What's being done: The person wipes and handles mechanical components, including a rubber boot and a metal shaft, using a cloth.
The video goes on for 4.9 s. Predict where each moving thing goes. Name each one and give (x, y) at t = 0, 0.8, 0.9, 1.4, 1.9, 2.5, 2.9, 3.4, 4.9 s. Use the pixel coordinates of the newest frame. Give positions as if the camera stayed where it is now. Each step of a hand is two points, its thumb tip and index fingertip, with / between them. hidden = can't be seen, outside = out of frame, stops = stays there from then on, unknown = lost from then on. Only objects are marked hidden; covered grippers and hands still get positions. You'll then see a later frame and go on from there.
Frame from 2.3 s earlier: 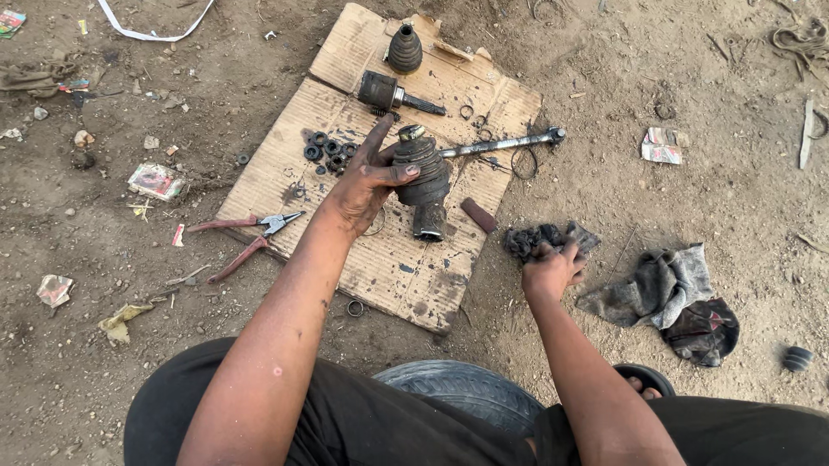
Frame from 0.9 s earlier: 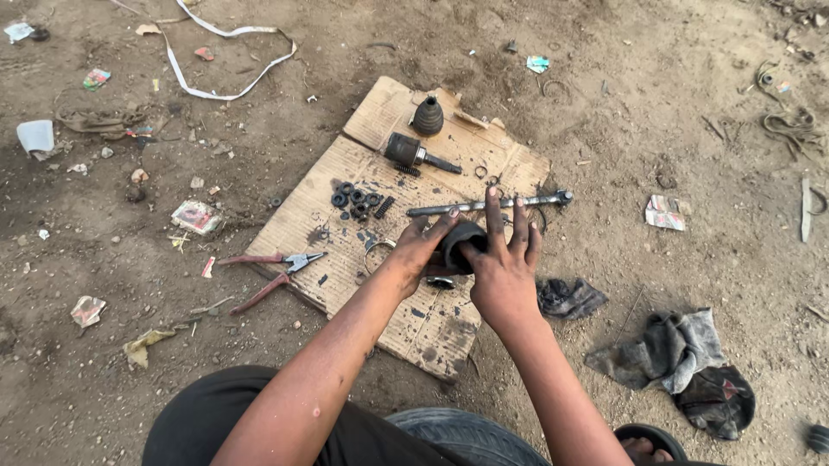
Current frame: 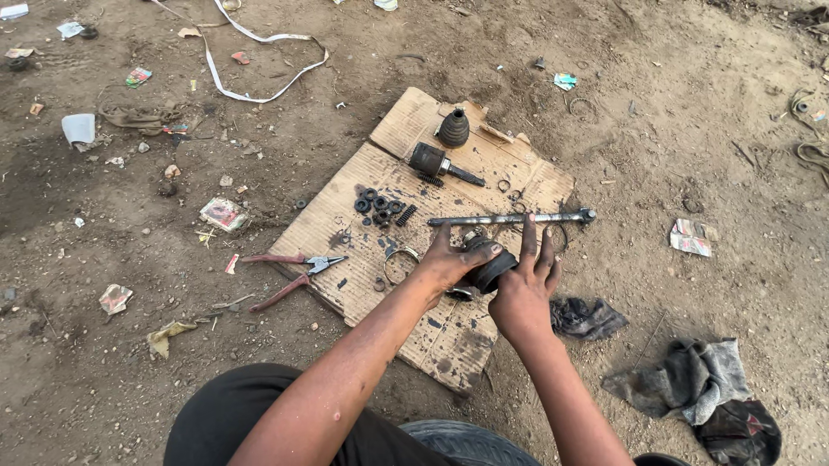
black ribbed rubber boot with clamp: (486, 261) (488, 257) (488, 257) (488, 257) (469, 238) (447, 234) (434, 238) (435, 237) (474, 254)
left hand: (495, 251)/(442, 226) (489, 246)/(436, 222) (489, 247)/(434, 228) (494, 255)/(438, 219) (472, 229)/(417, 216) (445, 224)/(400, 213) (438, 232)/(397, 215) (437, 231)/(399, 217) (457, 220)/(474, 244)
right hand: (506, 290)/(493, 262) (490, 290)/(483, 259) (490, 292)/(483, 258) (478, 282)/(481, 245) (490, 297)/(493, 248) (601, 314)/(620, 280) (588, 339)/(594, 321) (585, 341)/(596, 331) (508, 298)/(479, 269)

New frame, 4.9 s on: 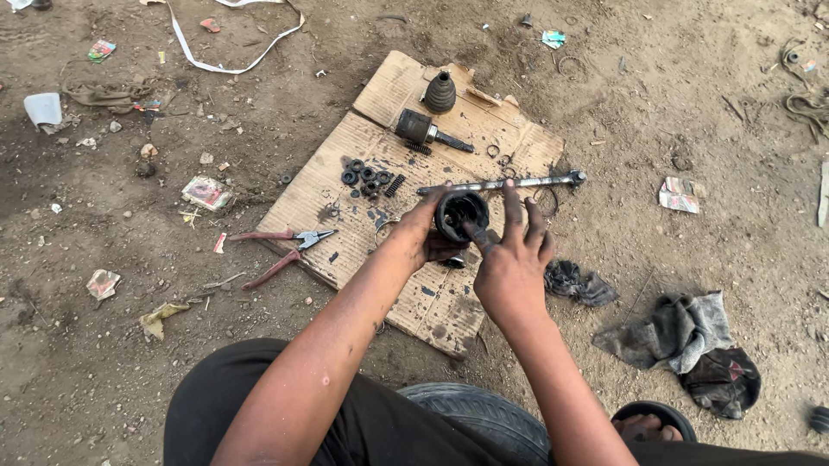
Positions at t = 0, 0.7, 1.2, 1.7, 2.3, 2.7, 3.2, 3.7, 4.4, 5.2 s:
black ribbed rubber boot with clamp: (460, 217) (474, 235) (472, 235) (457, 221) (454, 218) (458, 219) (457, 219) (451, 221) (458, 225) (456, 231)
small dark greasy rag: (579, 283) (579, 283) (579, 283) (579, 283) (559, 281) (564, 274) (563, 272) (559, 272) (557, 274) (573, 345)
left hand: (441, 184)/(460, 209) (458, 200)/(472, 224) (459, 200)/(472, 220) (439, 186)/(463, 203) (438, 182)/(458, 195) (443, 185)/(457, 193) (442, 186)/(451, 192) (439, 186)/(453, 202) (449, 189)/(462, 200) (454, 205)/(454, 219)
right hand: (494, 259)/(465, 232) (496, 265)/(474, 240) (499, 268)/(469, 246) (506, 270)/(458, 229) (596, 300)/(584, 283) (583, 307)/(573, 282) (587, 284)/(584, 280) (578, 297)/(581, 288) (571, 288)/(586, 291) (526, 267)/(523, 241)

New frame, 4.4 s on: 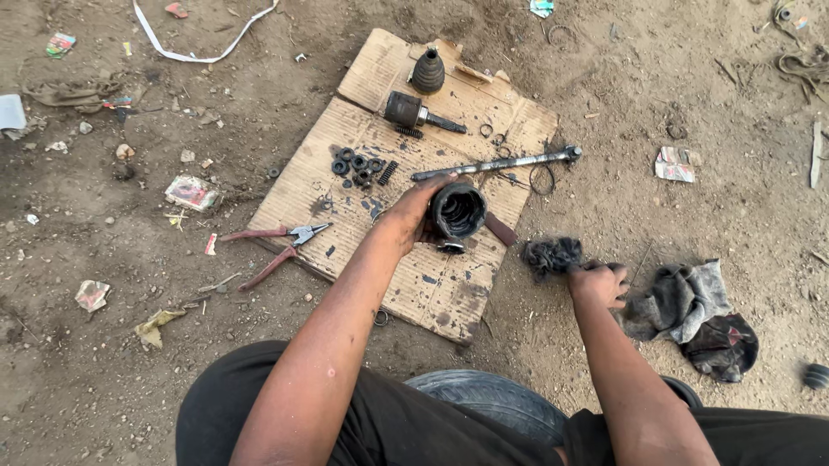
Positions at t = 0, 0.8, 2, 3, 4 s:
black ribbed rubber boot with clamp: (457, 211) (455, 217) (449, 203) (437, 200) (440, 205)
small dark greasy rag: (557, 256) (593, 341) stops
left hand: (446, 175)/(460, 186) (452, 191)/(452, 205) (481, 237)/(440, 174) (442, 199)/(419, 165) (459, 194)/(409, 172)
right hand: (569, 268)/(584, 271) (528, 252)/(525, 226) (529, 261)/(489, 222) (479, 246)/(485, 207) (467, 265)/(474, 211)

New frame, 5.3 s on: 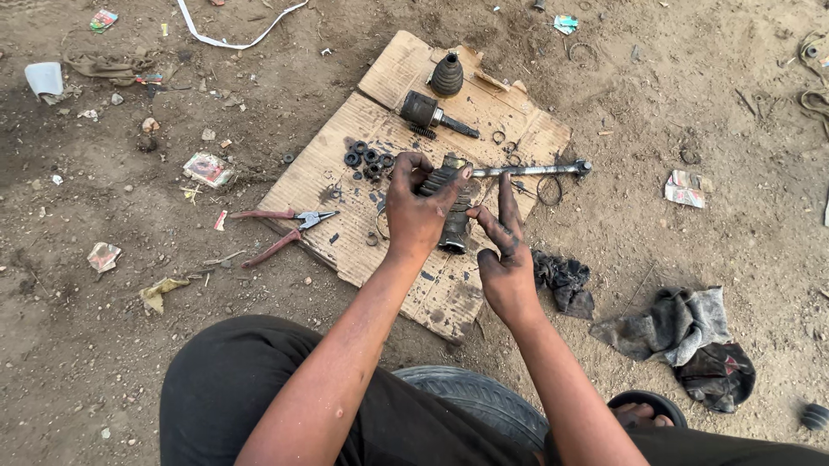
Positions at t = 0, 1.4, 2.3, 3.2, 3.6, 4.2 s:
black ribbed rubber boot with clamp: (446, 189) (452, 183) (480, 188) (476, 188) (500, 190) (488, 192)
left hand: (463, 177)/(429, 170) (447, 156)/(435, 153) (495, 216)/(462, 144) (483, 223)/(461, 134) (517, 235)/(470, 142) (483, 227)/(484, 137)
right hand: (486, 257)/(466, 211) (513, 208)/(503, 211) (511, 237)/(515, 201) (501, 233)/(491, 200) (502, 237)/(504, 213) (513, 244)/(516, 199)

